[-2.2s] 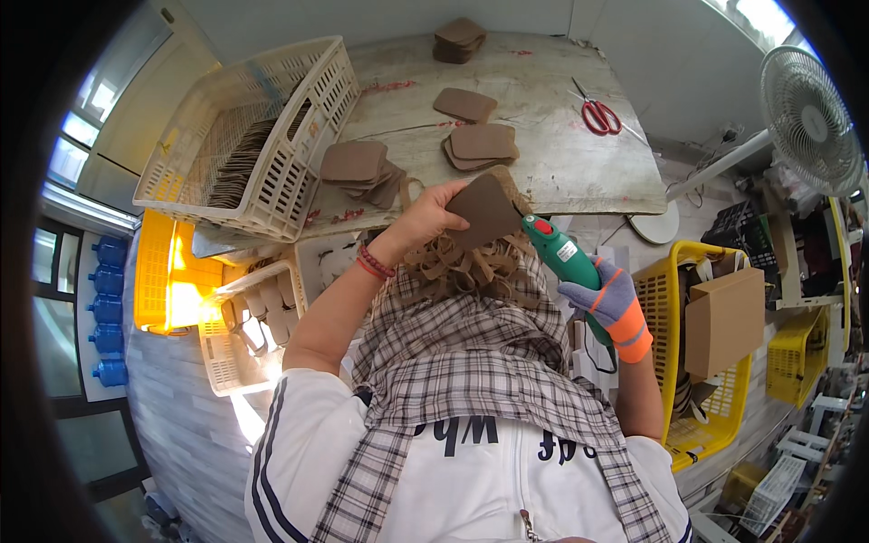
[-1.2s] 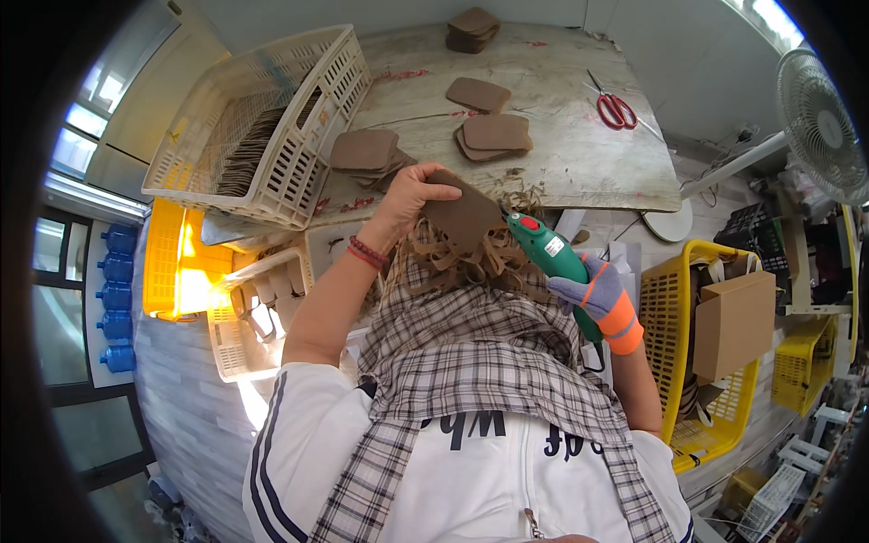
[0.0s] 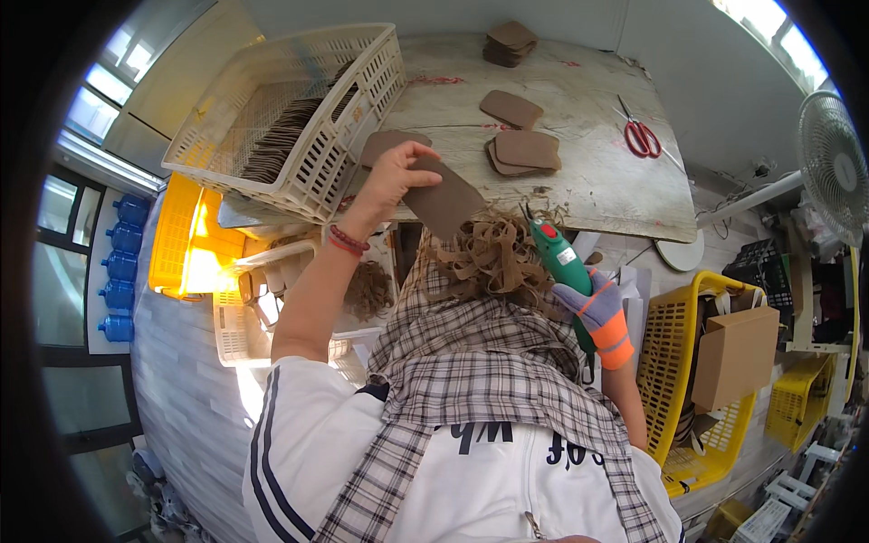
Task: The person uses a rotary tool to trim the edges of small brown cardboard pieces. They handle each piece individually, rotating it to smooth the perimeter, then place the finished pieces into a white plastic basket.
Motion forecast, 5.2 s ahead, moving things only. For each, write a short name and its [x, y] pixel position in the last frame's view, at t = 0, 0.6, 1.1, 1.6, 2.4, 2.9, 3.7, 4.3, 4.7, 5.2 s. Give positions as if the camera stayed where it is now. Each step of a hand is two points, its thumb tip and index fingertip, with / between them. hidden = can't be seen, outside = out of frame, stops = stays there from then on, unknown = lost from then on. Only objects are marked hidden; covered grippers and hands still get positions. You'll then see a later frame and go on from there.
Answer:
green electric trimming tool: [562, 261] [573, 270] [581, 255] [588, 233] [616, 239] [593, 260] [582, 269] [569, 272] [548, 259] [580, 264]
brown cardboard piece: [443, 198] [393, 153] [393, 153] [393, 153] [393, 153] [393, 153] [393, 153] [393, 153] [393, 153] hidden
brown cardboard piece: [527, 149] [529, 147] [513, 124] [534, 139] [551, 184] [533, 218] [502, 213] [506, 238] [493, 262] [390, 151]
left hand: [437, 178]/[436, 157] [507, 148]/[512, 124] [502, 138]/[495, 130] [533, 154]/[525, 138] [538, 201]/[543, 175] [515, 229]/[532, 205] [494, 195]/[494, 185] [509, 227]/[509, 216] [500, 237]/[509, 219] [448, 134]/[442, 112]
right hand: [553, 288]/[565, 276] [566, 293]/[576, 288] [571, 274]/[578, 269] [577, 254]/[585, 250] [604, 266]/[612, 257] [584, 287]/[597, 275] [577, 297]/[583, 285] [563, 299]/[575, 284] [545, 286]/[555, 273] [571, 287]/[580, 282]

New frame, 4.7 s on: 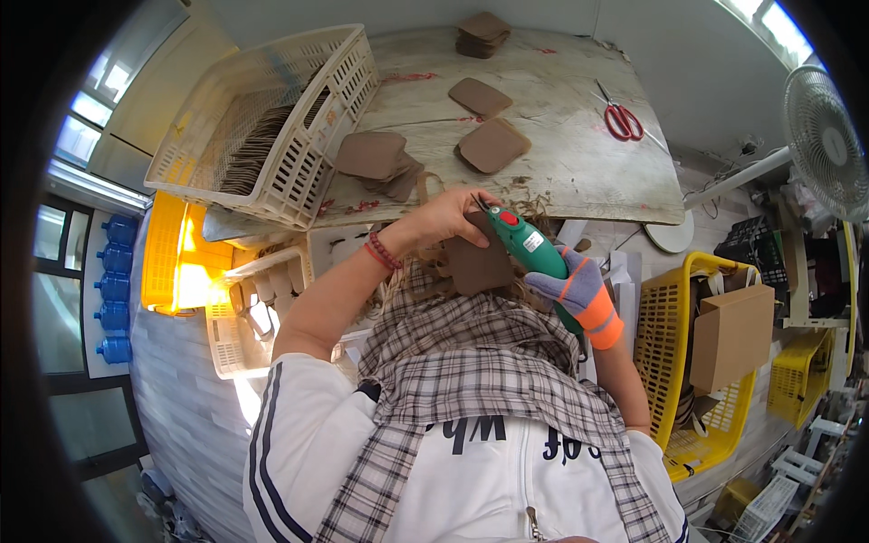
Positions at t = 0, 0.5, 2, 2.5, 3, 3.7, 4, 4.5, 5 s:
green electric trimming tool: [534, 250] [567, 253] [581, 223] [599, 230] [581, 251] [567, 258] [554, 263] [551, 241] [569, 252]
brown cardboard piece: [477, 257] [367, 150] [367, 150] [367, 150] [367, 150] [367, 150] [367, 150] [367, 150] hidden
brown cardboard piece: [493, 144] [493, 144] [525, 149] [525, 179] [510, 203] [481, 208] [483, 226] [445, 194] [361, 147]
left hand: [483, 230]/[492, 211] [426, 129]/[419, 107] [524, 166]/[519, 147] [514, 194]/[519, 171] [495, 211]/[509, 190] [475, 192]/[474, 180] [484, 210]/[484, 200] [433, 179]/[437, 162] [467, 145]/[455, 124]
right hand: [532, 278]/[541, 264] [559, 278]/[568, 272] [568, 244]/[578, 242] [589, 258]/[596, 247] [572, 281]/[585, 266] [564, 288]/[571, 275] [550, 291]/[562, 275] [543, 270]/[552, 257] [560, 275]/[569, 269]

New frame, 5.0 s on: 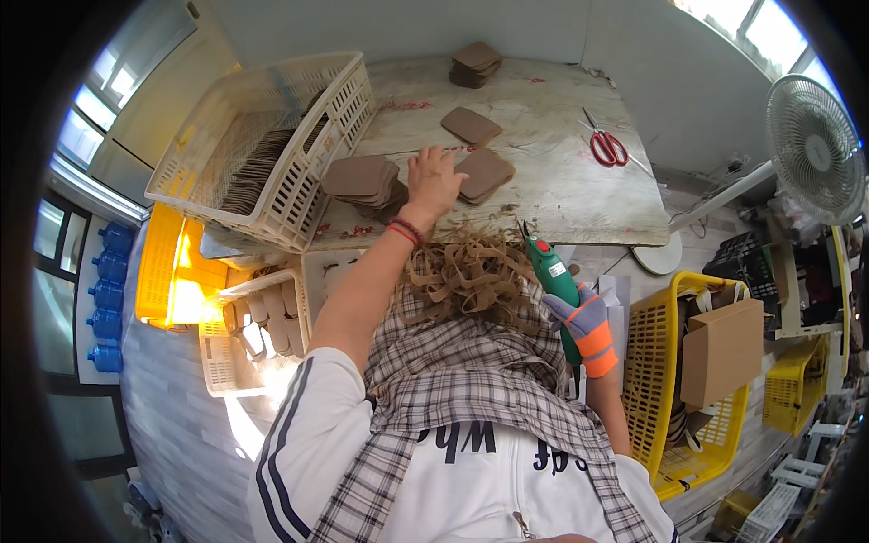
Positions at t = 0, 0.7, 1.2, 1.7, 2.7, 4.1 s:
green electric trimming tool: [554, 276] [560, 258] [561, 255] [571, 245] [556, 274] [522, 279]
brown cardboard piece: [483, 172] [495, 163] [505, 173] [518, 208] [493, 255] [469, 284]
left hand: [455, 174]/[444, 154] [491, 175]/[485, 164] [504, 185]/[498, 175] [516, 222]/[515, 206] [480, 260]/[489, 239] [477, 266]/[484, 251]
right hand: [545, 298]/[555, 292] [550, 279]/[558, 276] [549, 277]/[558, 272] [558, 267]/[567, 263] [548, 302]/[558, 286] [521, 307]/[530, 293]

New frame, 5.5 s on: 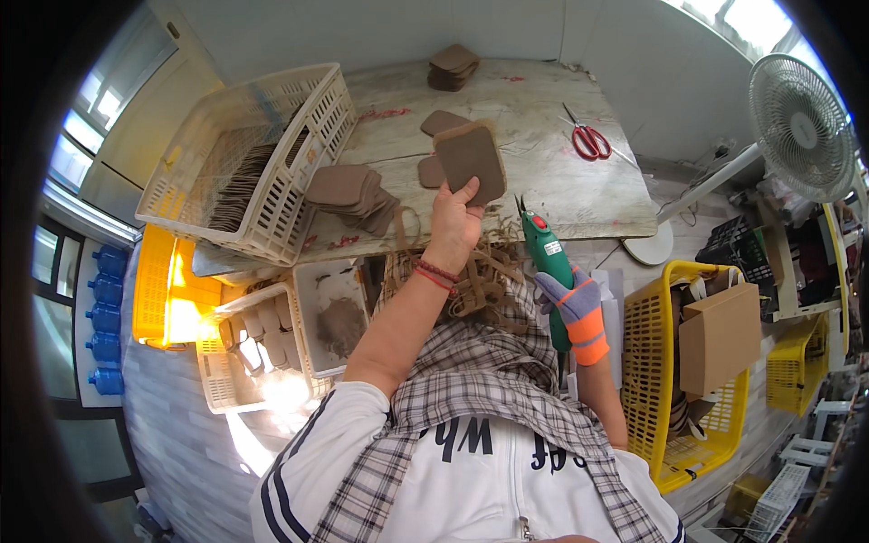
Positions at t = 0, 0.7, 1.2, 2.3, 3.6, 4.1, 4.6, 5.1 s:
green electric trimming tool: [549, 255] [560, 245] [567, 272] [532, 283] [539, 286] [547, 287] [549, 259] [555, 256]
brown cardboard piece: [471, 163] [501, 195] [487, 218] [453, 243] [338, 177] stops
brown cardboard piece: [430, 171] [430, 171] [430, 171] [430, 171] [430, 171] [459, 174] [474, 170] [492, 188]
left hand: [474, 178]/[465, 163] [504, 211]/[500, 193] [472, 230]/[483, 204] [451, 228]/[450, 218] [328, 154]/[322, 140] [442, 184]/[436, 163] [475, 186]/[469, 173] [497, 206]/[491, 183]
right hand: [538, 276]/[547, 273] [548, 266]/[557, 263] [561, 298]/[570, 288] [530, 311]/[538, 299] [533, 311]/[544, 302] [540, 308]/[550, 305] [538, 280]/[546, 276] [544, 276]/[552, 275]

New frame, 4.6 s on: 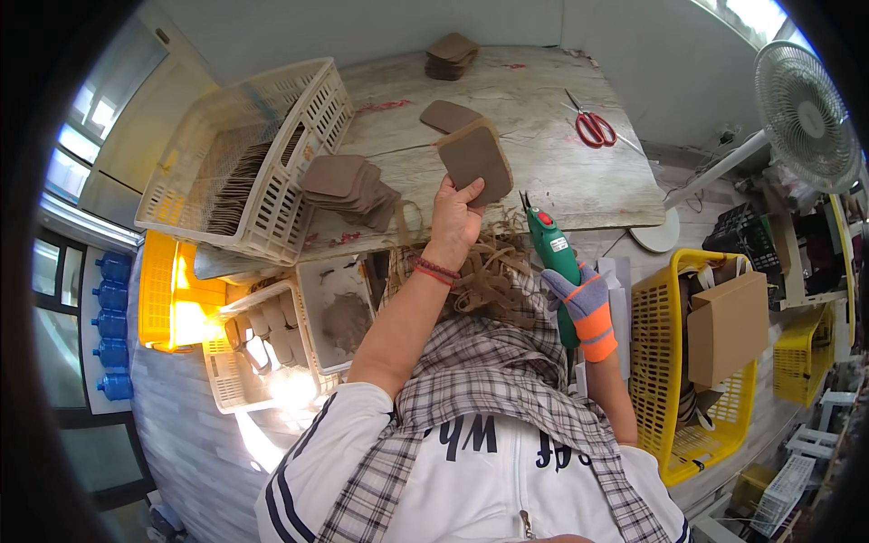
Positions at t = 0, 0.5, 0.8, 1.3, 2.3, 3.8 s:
green electric trimming tool: [555, 251] [562, 248] [573, 240] [574, 269] [549, 270] [545, 263]
brown cardboard piece: [475, 162] [496, 179] [511, 201] [491, 220] [463, 241] [353, 174]
left hand: [478, 178]/[471, 164] [501, 197]/[494, 174] [510, 220]/[507, 194] [477, 234]/[492, 206] [455, 231]/[454, 213] [344, 165]/[339, 137]
right hand: [545, 273]/[553, 268] [551, 269]/[560, 267] [561, 263]/[569, 260] [569, 298]/[580, 282] [546, 297]/[554, 287] [537, 292]/[544, 278]

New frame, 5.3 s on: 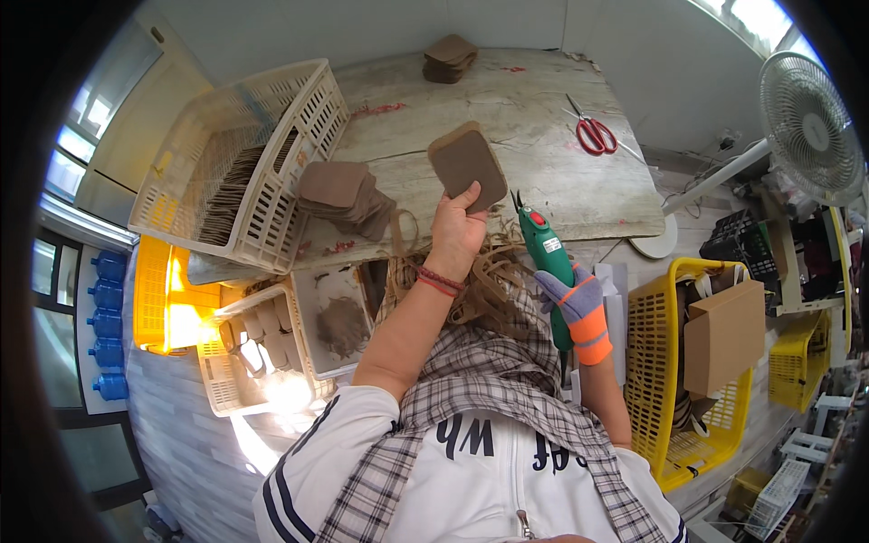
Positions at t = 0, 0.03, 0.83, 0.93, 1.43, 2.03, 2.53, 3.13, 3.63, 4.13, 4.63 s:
green electric trimming tool: [547, 252] [547, 253] [563, 245] [563, 247] [560, 281] [550, 281] [534, 289] [504, 281] [536, 273] [536, 277] [521, 264]
brown cardboard piece: [467, 167] [467, 168] [498, 208] [496, 212] [481, 231] [462, 254] [454, 260] [449, 298] [337, 183] hidden hidden
stack of brown cardboard pieces: [352, 208] [352, 208] [352, 208] [352, 208] [352, 208] [352, 208] [352, 208] [352, 208] [352, 208] [341, 204] [383, 187]
left hand: [473, 181]/[463, 168] [474, 182]/[465, 169] [502, 225]/[497, 203] [498, 228]/[495, 205] [468, 244]/[479, 212] [450, 247]/[454, 229] [453, 242]/[452, 231] [456, 278]/[467, 244] [321, 182]/[321, 139] [332, 216]/[347, 171] [381, 219]/[376, 170]
right hand: [538, 275]/[547, 272] [538, 275]/[547, 272] [549, 268]/[560, 264] [552, 271]/[563, 266] [556, 311]/[567, 293] [544, 310]/[552, 294] [532, 318]/[543, 299] [502, 309]/[513, 292] [532, 299]/[541, 286] [532, 300]/[541, 289] [517, 288]/[527, 278]

